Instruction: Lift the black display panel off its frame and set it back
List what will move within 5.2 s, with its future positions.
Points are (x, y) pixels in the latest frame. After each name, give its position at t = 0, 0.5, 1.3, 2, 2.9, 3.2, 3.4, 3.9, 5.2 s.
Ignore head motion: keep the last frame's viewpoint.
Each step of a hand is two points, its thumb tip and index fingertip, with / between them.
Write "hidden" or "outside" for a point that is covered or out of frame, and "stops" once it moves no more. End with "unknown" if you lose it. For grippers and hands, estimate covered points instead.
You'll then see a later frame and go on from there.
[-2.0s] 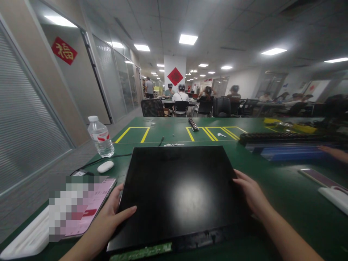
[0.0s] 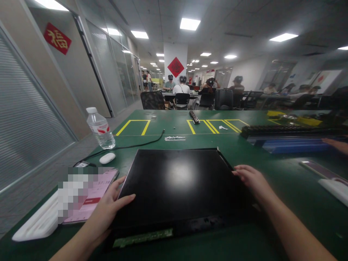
left hand: (142, 193)/(132, 176) (143, 193)/(136, 176) (141, 197)/(137, 175) (141, 195)/(136, 176) (139, 190)/(135, 177) (137, 188)/(134, 176) (136, 187)/(133, 176) (137, 192)/(133, 180) (135, 195)/(135, 185)

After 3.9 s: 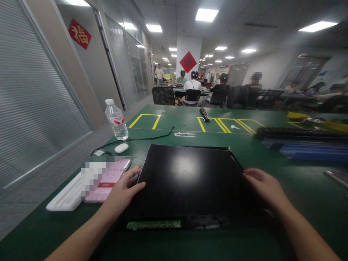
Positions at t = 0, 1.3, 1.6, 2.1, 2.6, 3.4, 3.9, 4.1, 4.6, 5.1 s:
left hand: (148, 181)/(144, 171) (146, 185)/(146, 175) (146, 185)/(147, 175) (144, 213)/(158, 189) (137, 220)/(157, 195) (133, 219)/(151, 195) (133, 218)/(150, 197) (133, 218)/(150, 197) (133, 218)/(150, 196) (139, 186)/(142, 181)

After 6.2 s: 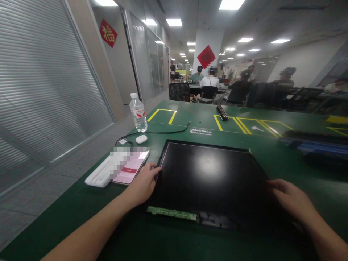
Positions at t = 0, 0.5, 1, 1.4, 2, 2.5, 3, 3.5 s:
left hand: (153, 177)/(163, 170) (152, 178)/(163, 168) (152, 177)/(163, 164) (153, 174)/(163, 165) (160, 171)/(161, 160) (160, 169)/(158, 160) (165, 170)/(161, 156) (168, 175)/(165, 158)

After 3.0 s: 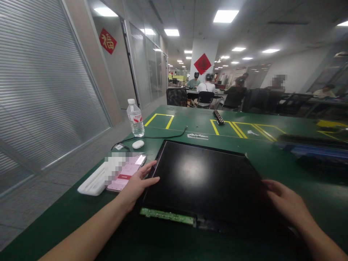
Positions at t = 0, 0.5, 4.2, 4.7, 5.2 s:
black display panel: (204, 179) (205, 180) hidden (287, 171) (286, 170)
left hand: (161, 176)/(157, 161) (164, 182)/(161, 164) (165, 199)/(173, 189) (163, 226)/(179, 199) (161, 232)/(177, 196)

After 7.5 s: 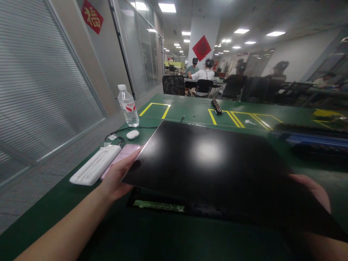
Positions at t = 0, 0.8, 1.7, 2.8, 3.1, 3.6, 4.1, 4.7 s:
black display panel: (209, 164) (186, 157) (189, 160) (192, 164) (193, 164) (194, 165) stops
left hand: (143, 151)/(154, 145) (135, 151)/(142, 137) (145, 161)/(144, 146) (156, 163)/(151, 150) (156, 163)/(152, 151) (158, 164)/(153, 152) stops
right hand: (285, 178)/(288, 174) (267, 170)/(258, 159) (267, 167)/(260, 160) (264, 168)/(262, 168) (258, 171)/(258, 170) (255, 172)/(256, 170) (255, 172)/(257, 170) (255, 171)/(259, 167)

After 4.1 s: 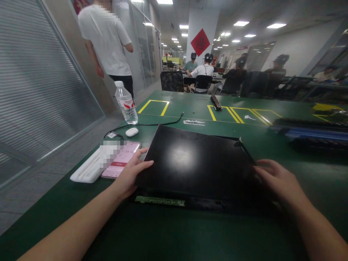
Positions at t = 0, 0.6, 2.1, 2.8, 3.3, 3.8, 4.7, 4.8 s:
left hand: (158, 162)/(154, 149) (158, 162)/(153, 148) (153, 163)/(153, 153) (153, 166)/(153, 158) (155, 166)/(154, 157) (156, 168)/(154, 155) (147, 192)/(164, 173) (147, 191)/(164, 173)

